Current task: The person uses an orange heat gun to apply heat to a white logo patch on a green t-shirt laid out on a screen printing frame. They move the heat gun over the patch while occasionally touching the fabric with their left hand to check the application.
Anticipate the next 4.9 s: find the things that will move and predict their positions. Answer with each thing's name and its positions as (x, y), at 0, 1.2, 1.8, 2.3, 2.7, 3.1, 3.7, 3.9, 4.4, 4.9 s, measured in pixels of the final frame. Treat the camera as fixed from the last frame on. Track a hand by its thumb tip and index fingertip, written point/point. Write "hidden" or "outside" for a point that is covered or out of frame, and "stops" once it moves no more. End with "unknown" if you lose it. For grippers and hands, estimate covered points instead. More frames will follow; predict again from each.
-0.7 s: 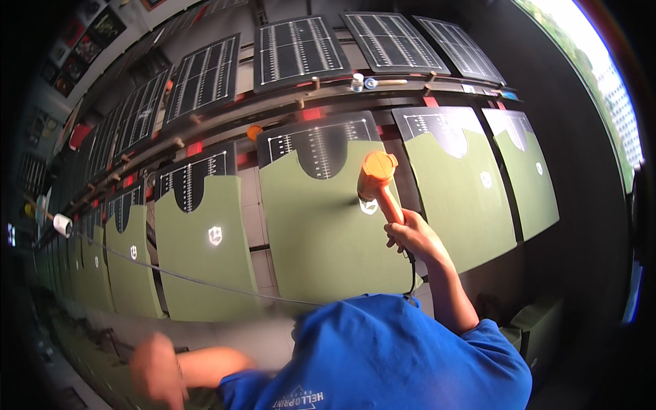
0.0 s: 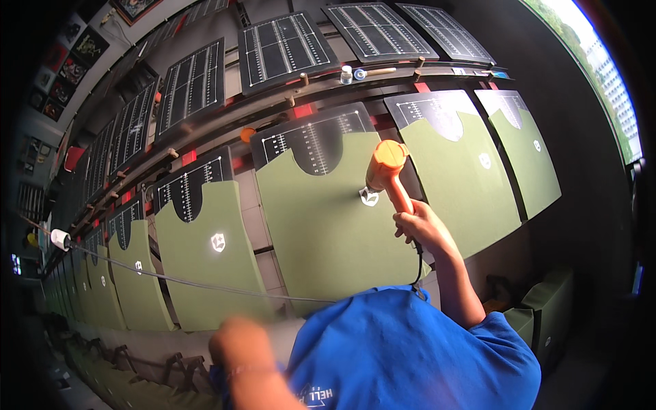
orange heat gun: (388, 172) (381, 185) (389, 187) (396, 184) (392, 174) (376, 171) (421, 183) (479, 174) (515, 145) (506, 140)
left hand: outside (217, 240)/(201, 242) unknown
right hand: (396, 216)/(397, 216) (396, 230)/(397, 229) (405, 234)/(404, 231) (412, 229)/(411, 228) (406, 217)/(407, 217) (396, 216)/(395, 215) (439, 230)/(433, 221) (492, 216)/(484, 210) (526, 177)/(523, 178) (520, 171)/(515, 172)

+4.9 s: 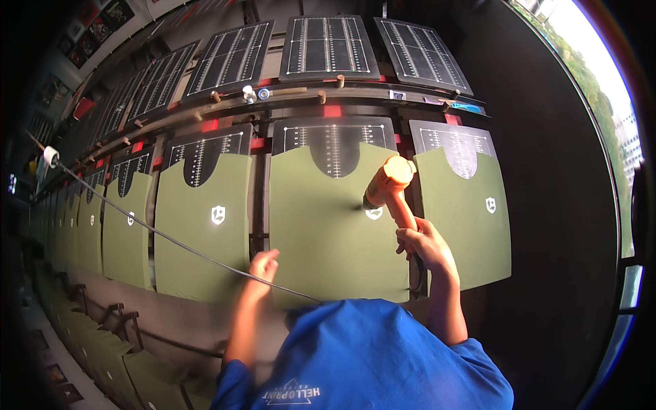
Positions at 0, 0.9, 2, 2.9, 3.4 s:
orange heat gun: (392, 186) (388, 195) (401, 205) (402, 192) (401, 188)
left hand: (275, 261)/(276, 252) (231, 213)/(214, 206) (220, 216)/(202, 214) (233, 216)/(215, 210) unknown
right hand: (399, 233)/(397, 232) (396, 244)/(396, 240) (407, 253)/(407, 248) (408, 239)/(406, 236) (408, 235)/(405, 233)

